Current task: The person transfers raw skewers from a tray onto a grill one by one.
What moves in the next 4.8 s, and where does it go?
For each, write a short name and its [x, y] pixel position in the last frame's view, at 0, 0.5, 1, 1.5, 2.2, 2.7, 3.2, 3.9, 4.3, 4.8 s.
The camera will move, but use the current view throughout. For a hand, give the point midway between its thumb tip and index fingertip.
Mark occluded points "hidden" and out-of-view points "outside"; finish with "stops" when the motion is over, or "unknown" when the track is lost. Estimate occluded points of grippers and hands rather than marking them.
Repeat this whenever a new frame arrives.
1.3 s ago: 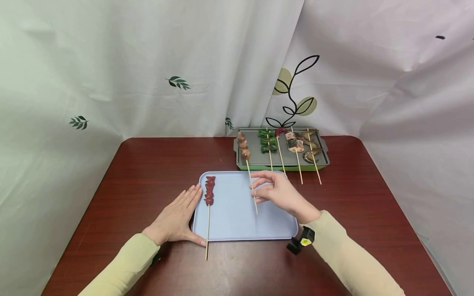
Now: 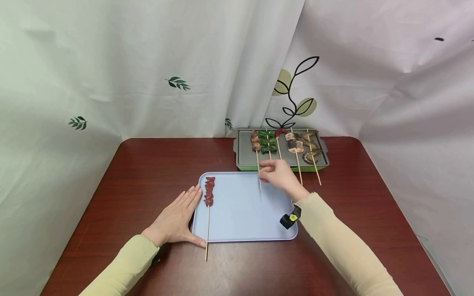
right hand: [256, 170] [256, 175] [248, 187] [237, 200] [218, 217] [207, 223] [203, 227] [212, 224] stops

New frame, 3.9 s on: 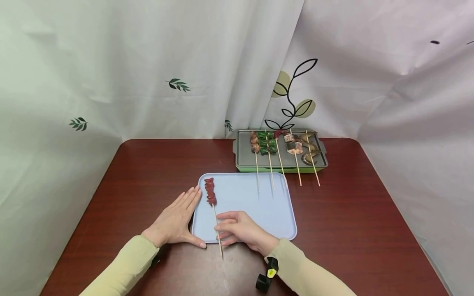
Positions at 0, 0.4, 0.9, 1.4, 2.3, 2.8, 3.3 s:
red meat skewer: [214, 210] [215, 209] [215, 209] [215, 208] [230, 177] [244, 157] [246, 158]
right hand: [212, 224] [213, 227] [213, 226] [214, 227] [230, 195] [242, 172] [244, 169]

